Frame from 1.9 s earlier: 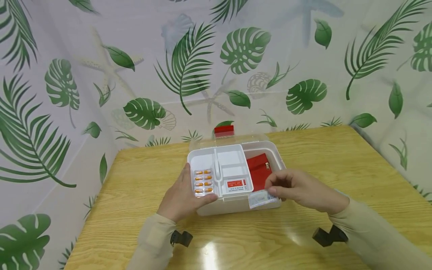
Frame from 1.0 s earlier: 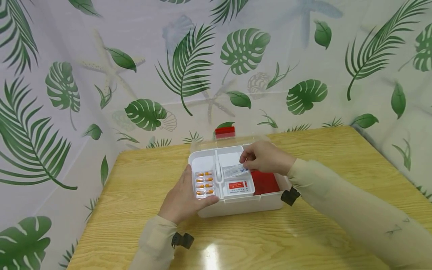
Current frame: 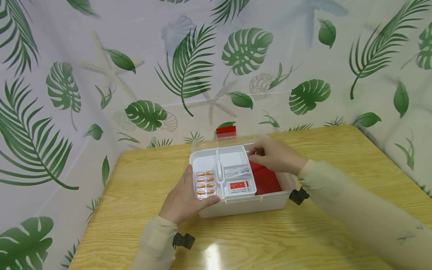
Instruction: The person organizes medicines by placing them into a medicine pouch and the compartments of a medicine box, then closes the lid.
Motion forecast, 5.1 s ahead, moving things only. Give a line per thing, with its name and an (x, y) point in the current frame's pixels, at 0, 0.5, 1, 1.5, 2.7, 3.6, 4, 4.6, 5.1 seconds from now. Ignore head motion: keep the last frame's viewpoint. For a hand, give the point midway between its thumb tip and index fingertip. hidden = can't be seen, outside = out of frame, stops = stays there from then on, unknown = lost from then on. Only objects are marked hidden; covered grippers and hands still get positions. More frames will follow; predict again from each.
silver pill blister pack: hidden (342, 204) (336, 204) (310, 187) (313, 161) (249, 146) (238, 157) (233, 160) (229, 160)
right hand: (255, 157) (320, 171) (331, 189) (311, 178) (316, 164) (257, 140) (245, 148) stops

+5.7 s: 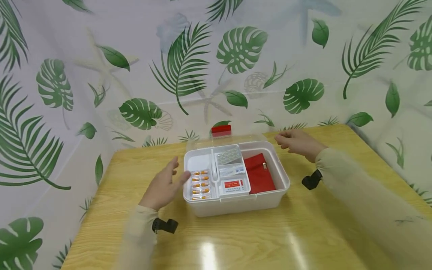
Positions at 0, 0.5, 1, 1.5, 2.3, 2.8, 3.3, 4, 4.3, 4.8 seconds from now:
white first-aid box with clear hinged lid: (236, 180) (236, 179) (241, 188) (244, 192) (244, 194) (245, 195) (242, 182) (239, 173) stops
left hand: (193, 160) (195, 151) (200, 161) (199, 158) (199, 148) (193, 143) (194, 135) (195, 133) (195, 144) (221, 175)
right hand: (275, 137) (266, 143) (272, 150) (274, 150) (273, 143) (280, 140) (277, 134) (275, 123) (281, 127) (283, 153)

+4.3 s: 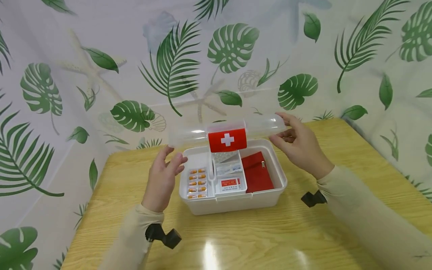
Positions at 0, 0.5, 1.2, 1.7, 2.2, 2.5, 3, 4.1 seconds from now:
white first-aid box with clear hinged lid: (232, 175) (231, 173) (232, 173) (232, 173) (232, 173) (232, 174) (231, 172) (224, 152)
left hand: (187, 147) (215, 178) (230, 193) (231, 201) (228, 206) (224, 181) (223, 180) (218, 159)
right hand: (274, 127) (278, 154) (276, 166) (274, 172) (265, 173) (250, 179) (248, 179) (240, 157)

